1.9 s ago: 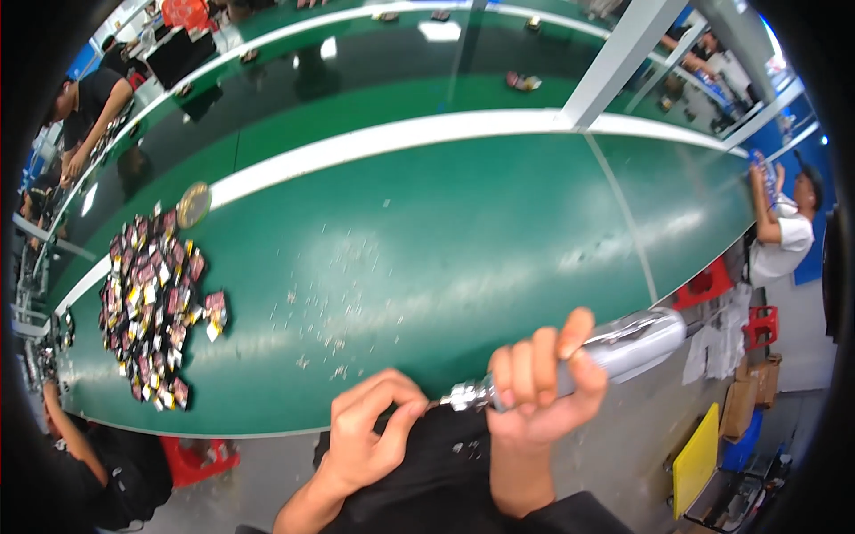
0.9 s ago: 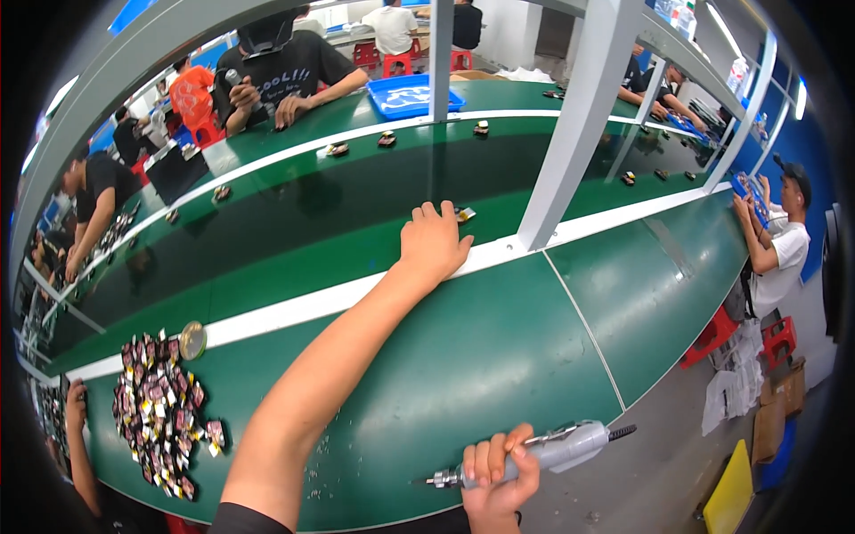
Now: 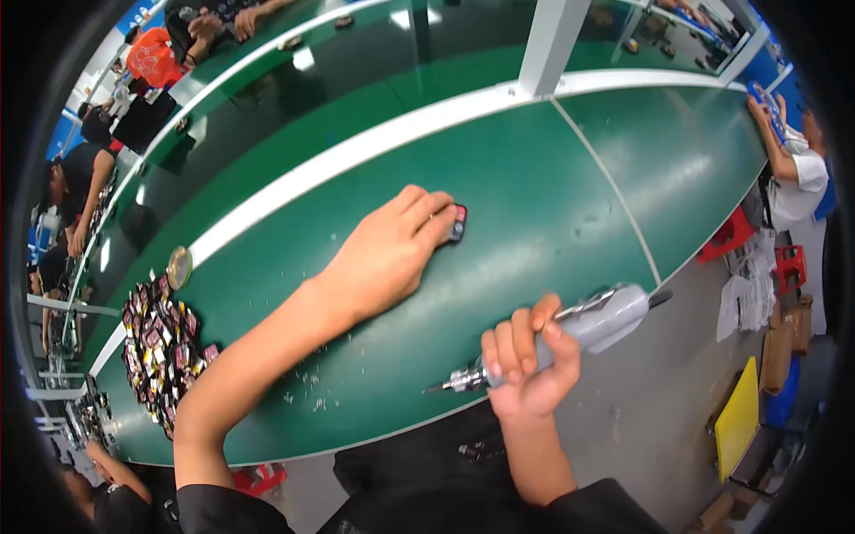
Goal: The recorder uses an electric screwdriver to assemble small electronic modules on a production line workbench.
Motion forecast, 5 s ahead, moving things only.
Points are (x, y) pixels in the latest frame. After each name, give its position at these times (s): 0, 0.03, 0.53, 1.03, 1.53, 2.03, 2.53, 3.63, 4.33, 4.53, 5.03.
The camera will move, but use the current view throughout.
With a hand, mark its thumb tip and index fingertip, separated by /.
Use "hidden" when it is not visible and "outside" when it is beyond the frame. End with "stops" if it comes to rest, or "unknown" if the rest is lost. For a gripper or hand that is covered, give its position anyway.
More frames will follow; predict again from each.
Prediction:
grey electric screwdriver: (558, 339) (556, 343) (526, 403) (517, 405) (552, 363) (533, 364) (528, 383) (505, 350) (501, 398) (475, 424) (454, 437)
small black and pink electronic module: (453, 223) (453, 247) (449, 376) (447, 379) (446, 382) (449, 377) (430, 399) hidden hidden hidden hidden
left hand: (435, 239)/(449, 212) (436, 262)/(451, 236) (433, 379)/(450, 355) (432, 398)/(449, 369) (428, 393)/(446, 370) (432, 397)/(448, 373) (430, 413)/(436, 387) (246, 312)/(248, 296) (351, 415)/(345, 413) (347, 433)/(357, 432) (360, 429)/(365, 428)
right hand: (550, 330)/(537, 335) (553, 329)/(540, 334) (508, 396)/(497, 398) (500, 400)/(490, 396) (602, 336)/(568, 330) (567, 339)/(551, 353) (524, 373)/(526, 361) (512, 324)/(501, 332) (529, 360)/(508, 371) (523, 405)/(505, 399) (492, 425)/(475, 418)

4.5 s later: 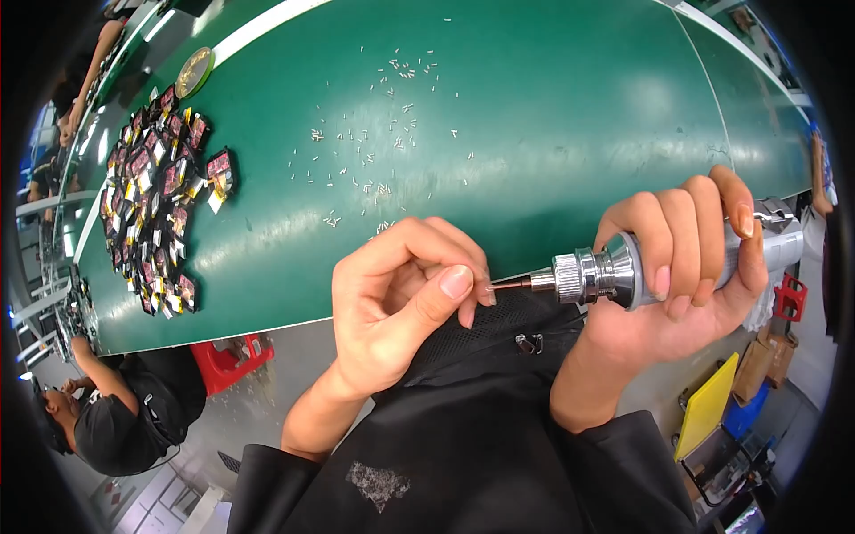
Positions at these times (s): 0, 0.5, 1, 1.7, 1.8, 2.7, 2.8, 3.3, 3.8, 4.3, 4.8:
grey electric screwdriver: (684, 262) (676, 272) (677, 217) (670, 198) (669, 198) (672, 203) (676, 202) (672, 258) (661, 272) (734, 277) (721, 210)
small black and pink electronic module: hidden hidden hidden outside outside outside (588, 5) (581, 156) (598, 220) (592, 233) (596, 231)
left hand: (462, 270)/(466, 273) (475, 268)/(471, 270) (390, 107)/(390, 78) outside outside outside (567, 16)/(597, 1) (544, 172)/(581, 138) (546, 247)/(583, 213) (536, 252)/(574, 213) (536, 254)/(575, 213)
right hand: (760, 235)/(744, 223) (751, 246)/(735, 234) (712, 188)/(698, 185) (659, 185)/(644, 187) (658, 189)/(644, 188) (652, 185)/(640, 183) (661, 183)/(647, 181) (664, 247)/(655, 248) (637, 263)/(623, 260) (773, 276)/(757, 269) (767, 194)/(751, 181)

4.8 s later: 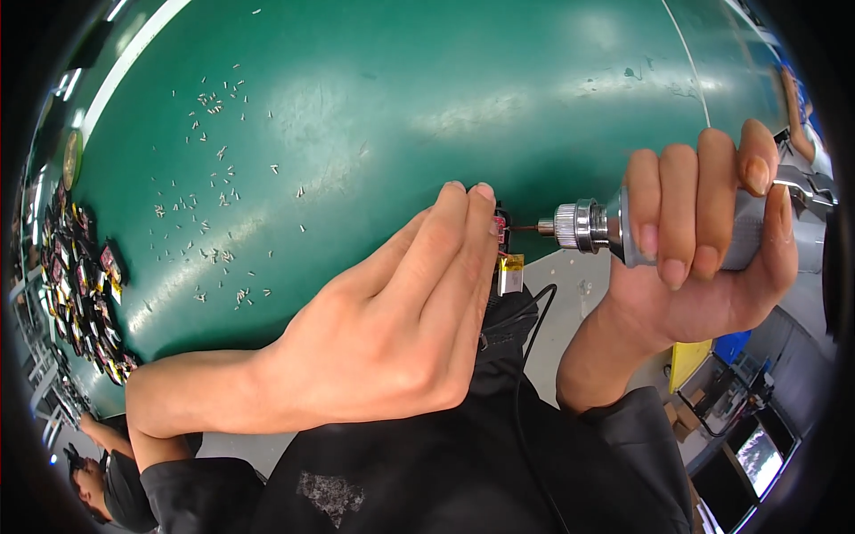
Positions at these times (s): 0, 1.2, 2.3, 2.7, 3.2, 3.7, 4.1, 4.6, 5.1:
grey electric screwdriver: (701, 227) (712, 288) (709, 236) (694, 226) (709, 262) (752, 212) (648, 165) (639, 177) (632, 181)
small black and pink electronic module: (502, 243) (508, 239) (509, 242) (509, 242) (514, 230) (379, 251) (38, 317) (46, 291) hidden
left hand: (423, 283)/(466, 225) (448, 273)/(474, 223) (438, 277)/(470, 227) (431, 283)/(468, 230) (433, 279)/(467, 227) (354, 307)/(352, 249) (42, 326)/(36, 318) (52, 296)/(51, 290) (170, 153)/(166, 133)
right hand: (785, 210)/(763, 188) (793, 366)/(786, 298) (791, 256)/(775, 211) (784, 231)/(757, 209) (774, 214)/(712, 230) (773, 215)/(754, 195) (648, 127)/(638, 135) (653, 135)/(634, 136) (650, 136)/(631, 137)

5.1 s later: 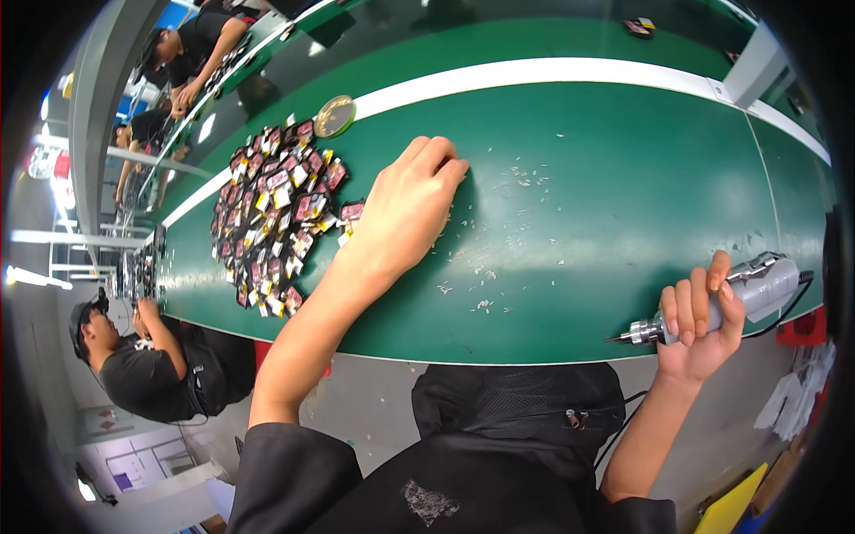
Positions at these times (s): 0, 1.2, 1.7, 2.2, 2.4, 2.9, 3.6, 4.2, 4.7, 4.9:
grey electric screwdriver: (715, 307) (680, 370) (687, 367) (717, 332) (713, 312) (716, 314) (698, 367) (697, 386) (739, 330) (736, 326)
small black and pink electronic module: hidden hidden hidden (596, 13) (596, 13) (578, 24) (663, 250) (653, 325) stops
left hand: (460, 182)/(465, 168) (527, 348)/(537, 361) (554, 346)/(548, 351) (589, 276)/(591, 264) (585, 64)/(579, 48) (573, 31)/(566, 9) (627, 252)/(647, 233) (598, 344)/(631, 316) (591, 343)/(626, 315) (597, 347)/(626, 318)
right hand: (728, 284)/(719, 283) (743, 352)/(732, 339) (746, 350)/(736, 338) (736, 308)/(726, 308) (721, 290)/(711, 292) (706, 305)/(701, 300) (682, 366)/(672, 365) (689, 389)/(678, 384) (782, 321)/(769, 304) (776, 317)/(763, 303)

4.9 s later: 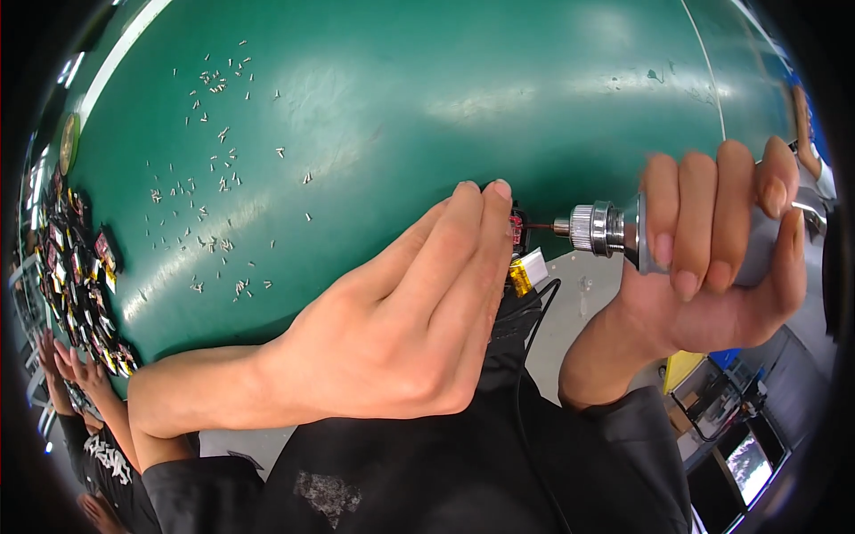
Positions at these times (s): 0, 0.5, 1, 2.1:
grey electric screwdriver: (715, 234) (721, 257) (745, 258) (627, 210)
small black and pink electronic module: (518, 242) (512, 265) (214, 325) hidden
left hand: (446, 273)/(477, 221) (450, 285)/(463, 237) (277, 317)/(261, 277) (158, 167)/(154, 144)
right hand: (796, 234)/(775, 202) (793, 258)/(757, 242) (773, 259)/(762, 189) (658, 170)/(638, 155)

